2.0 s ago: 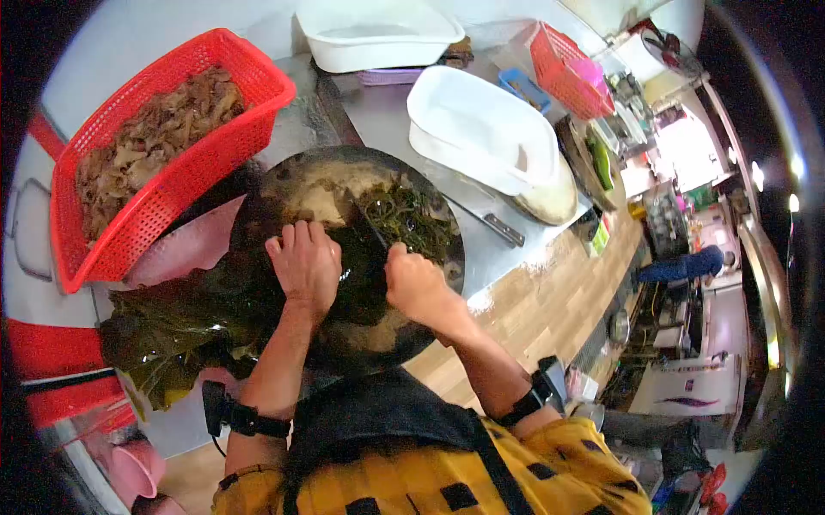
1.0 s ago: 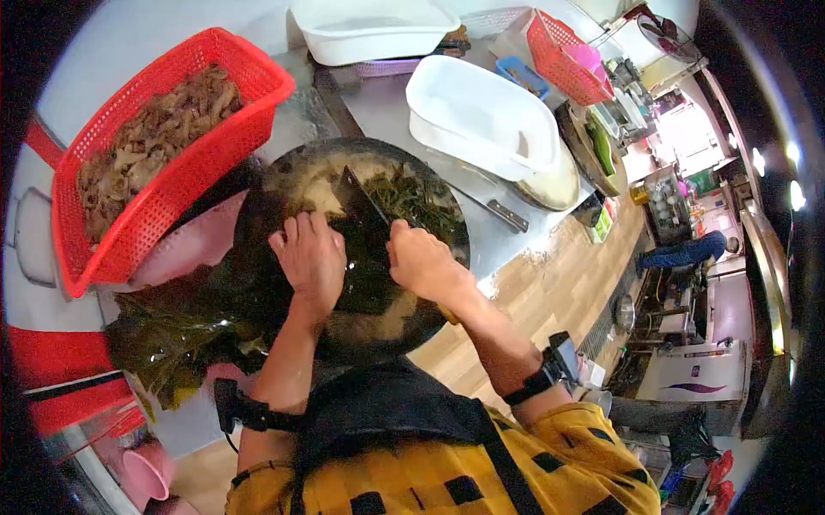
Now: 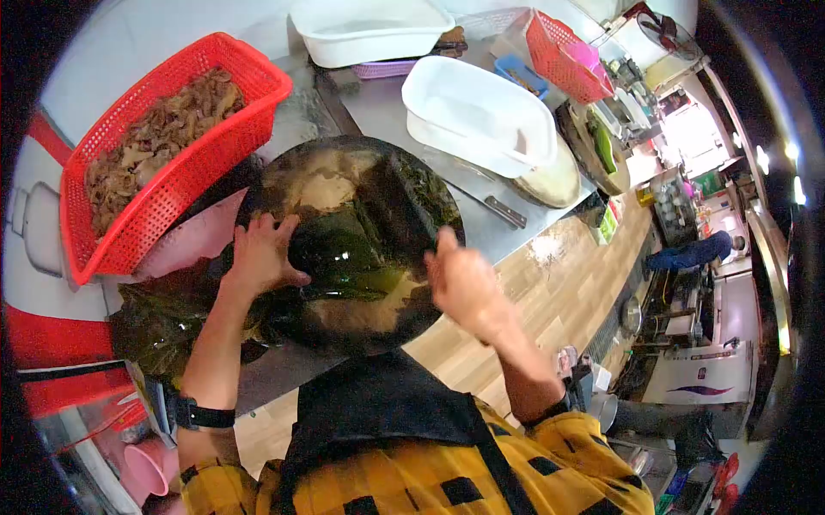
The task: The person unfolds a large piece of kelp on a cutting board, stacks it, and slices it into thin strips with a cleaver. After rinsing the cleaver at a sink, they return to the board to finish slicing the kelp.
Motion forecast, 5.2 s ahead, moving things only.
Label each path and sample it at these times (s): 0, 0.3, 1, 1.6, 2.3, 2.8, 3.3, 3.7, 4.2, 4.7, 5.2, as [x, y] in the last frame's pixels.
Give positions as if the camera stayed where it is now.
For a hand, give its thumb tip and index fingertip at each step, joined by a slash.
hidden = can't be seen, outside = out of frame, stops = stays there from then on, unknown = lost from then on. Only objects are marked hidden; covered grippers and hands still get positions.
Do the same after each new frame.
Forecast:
dark cleaver with yellow handle: [405, 209] [414, 207] [411, 209] [432, 231] [391, 230] [383, 210] [364, 178] [357, 185] [348, 187] [347, 195] [356, 165]
stack of dark green kelp sheets: [258, 286] [254, 288] [250, 284] [256, 284] [242, 281] [240, 280] [238, 280] [234, 279] stops
left hand: [303, 284]/[290, 220] [294, 280]/[287, 222] [295, 274]/[281, 222] [328, 268]/[327, 197] [317, 268]/[304, 201] [307, 257]/[300, 202] [308, 250]/[303, 215] stops
right hand: [431, 262]/[445, 258] [432, 268]/[446, 254] [431, 244]/[445, 246] [445, 270]/[453, 268] [405, 269]/[416, 268] [402, 253]/[417, 251] [381, 228]/[396, 225] [382, 226]/[393, 222] [375, 231]/[385, 218] [367, 238]/[378, 235] [370, 220]/[383, 214]

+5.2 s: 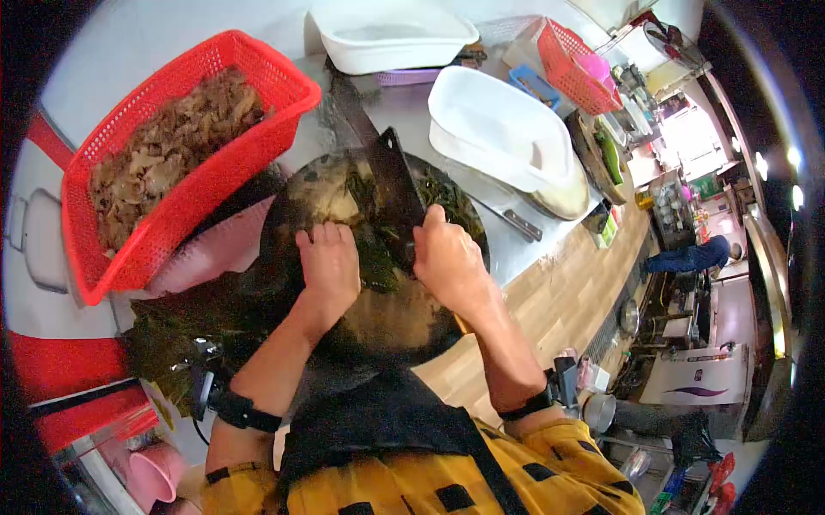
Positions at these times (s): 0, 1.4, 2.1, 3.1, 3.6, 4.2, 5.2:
dark cleaver with yellow handle: [400, 187] [408, 191] [377, 205] [360, 222] [376, 226] [411, 233] [386, 218]
left hand: [341, 266]/[336, 233] [323, 275]/[319, 244] [321, 270]/[319, 243] [322, 270]/[319, 242] [319, 268]/[316, 241] [340, 247]/[335, 219] [329, 266]/[321, 237]
right hand: [414, 243]/[426, 237] [418, 253]/[430, 243] [407, 256]/[415, 247] [387, 271]/[393, 263] [403, 259]/[415, 254] [421, 265]/[432, 261] [410, 257]/[418, 250]

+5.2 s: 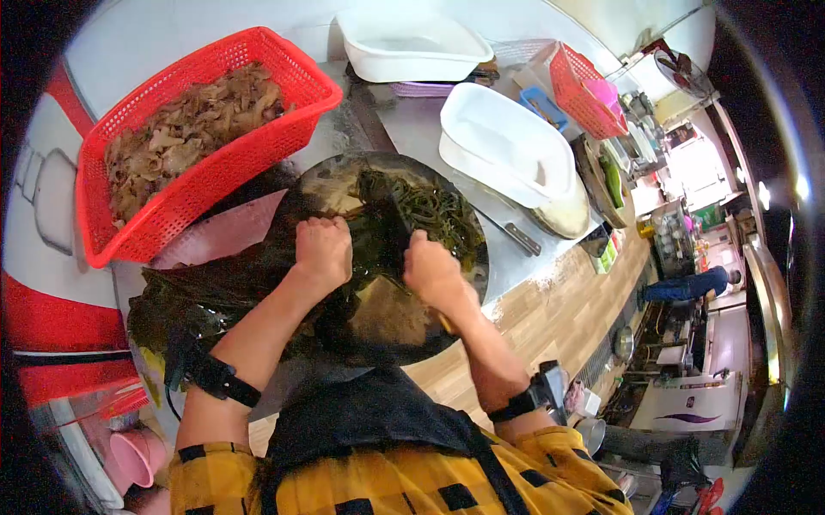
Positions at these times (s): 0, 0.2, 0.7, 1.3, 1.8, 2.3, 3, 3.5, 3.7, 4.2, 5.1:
dark cleaver with yellow handle: [393, 216] [385, 210] [386, 199] [383, 207] [387, 183] [380, 200] [399, 235] [409, 211] [403, 211] [384, 210] [368, 210]
stack of dark green kelp sheets: [264, 281] [266, 282] [263, 282] [261, 283] [262, 281] [265, 281] [283, 280] [264, 282] [262, 285] stops
right hand: [413, 254]/[421, 249] [408, 249]/[419, 247] [410, 234]/[420, 228] [406, 248]/[411, 237] [406, 230]/[417, 224] [395, 242]/[404, 241] [403, 281]/[412, 278] [430, 245]/[441, 248] [424, 253]/[435, 255] [397, 249]/[410, 243] [390, 252]/[400, 248]

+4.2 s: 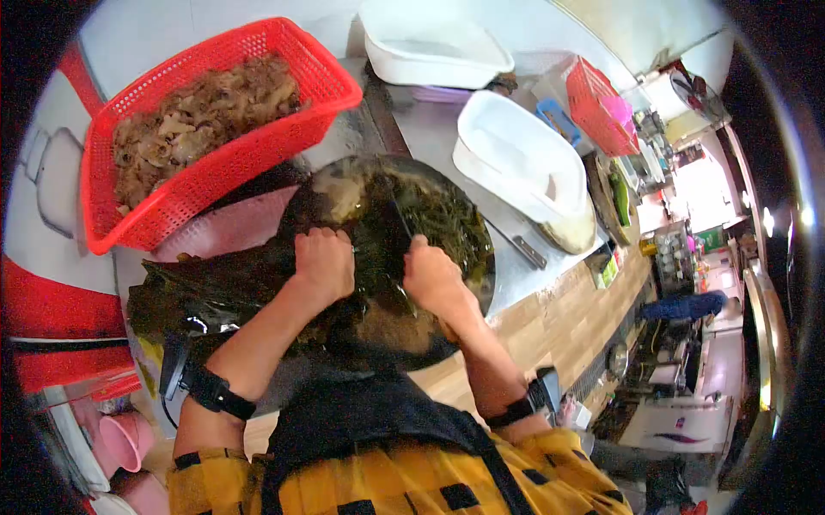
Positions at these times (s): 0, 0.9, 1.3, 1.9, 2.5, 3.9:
dark cleaver with yellow handle: [397, 216] [381, 215] [385, 216] [378, 216] [396, 219] [401, 196]
right hand: [408, 257]/[421, 252] [401, 259]/[411, 256] [402, 257]/[411, 253] [393, 261]/[403, 256] [411, 256]/[421, 252] [420, 257]/[436, 258]

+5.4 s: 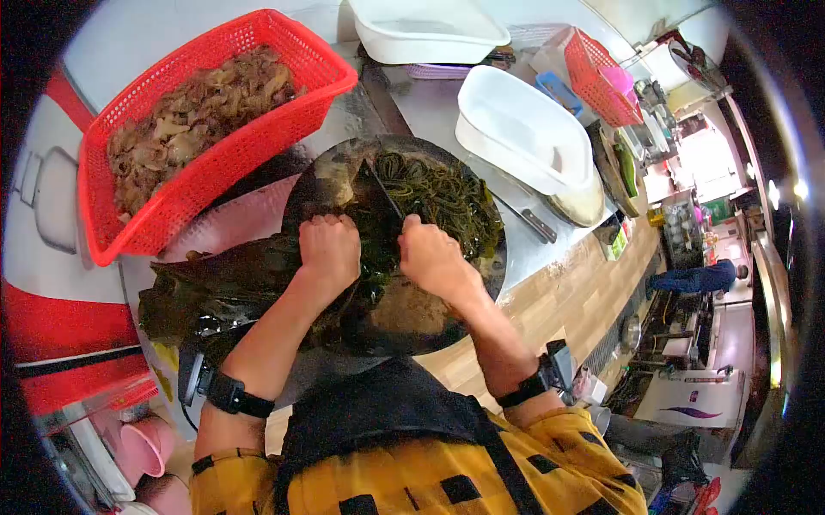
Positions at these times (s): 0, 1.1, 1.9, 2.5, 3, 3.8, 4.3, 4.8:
dark cleaver with yellow handle: [383, 198] [391, 207] [386, 206] [370, 207] [376, 182] [371, 212] [400, 210] [416, 162]
stack of dark green kelp sheets: [264, 279] [277, 282] [265, 286] [263, 284] [265, 287] [268, 288] [286, 276] [280, 272]
left hand: [340, 255]/[337, 237] [313, 271]/[308, 238] [317, 274]/[316, 273] [319, 272]/[316, 270] [317, 263]/[316, 262] [320, 270]/[318, 265] [326, 246]/[321, 240] [341, 245]/[335, 240]
right hand: [407, 239]/[416, 235] [412, 241]/[422, 236] [414, 252]/[424, 245] [395, 251]/[404, 247] [399, 230]/[412, 226] [398, 255]/[410, 252] [416, 251]/[426, 249] [440, 214]/[454, 212]

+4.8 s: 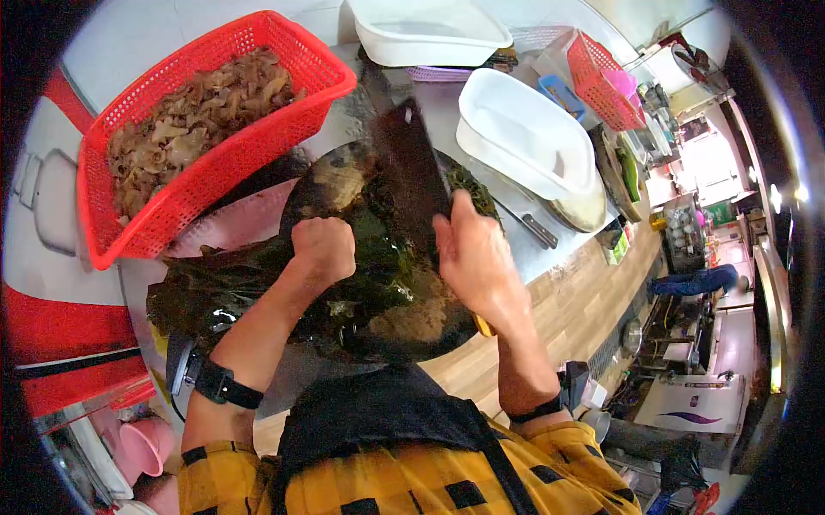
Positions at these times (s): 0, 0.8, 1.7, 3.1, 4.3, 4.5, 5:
dark cleaver with yellow handle: [412, 170] [397, 169] [370, 201] [398, 217] [376, 209] stops
left hand: [338, 252]/[332, 246] [342, 252]/[336, 250] [336, 258]/[334, 253] [318, 256]/[318, 237] [328, 261]/[328, 257] stops
right hand: [437, 224]/[452, 221] [420, 230]/[435, 226] [401, 248]/[404, 234] [420, 259]/[432, 254] [408, 253]/[419, 250] [396, 263]/[406, 260] [398, 256]/[409, 252]

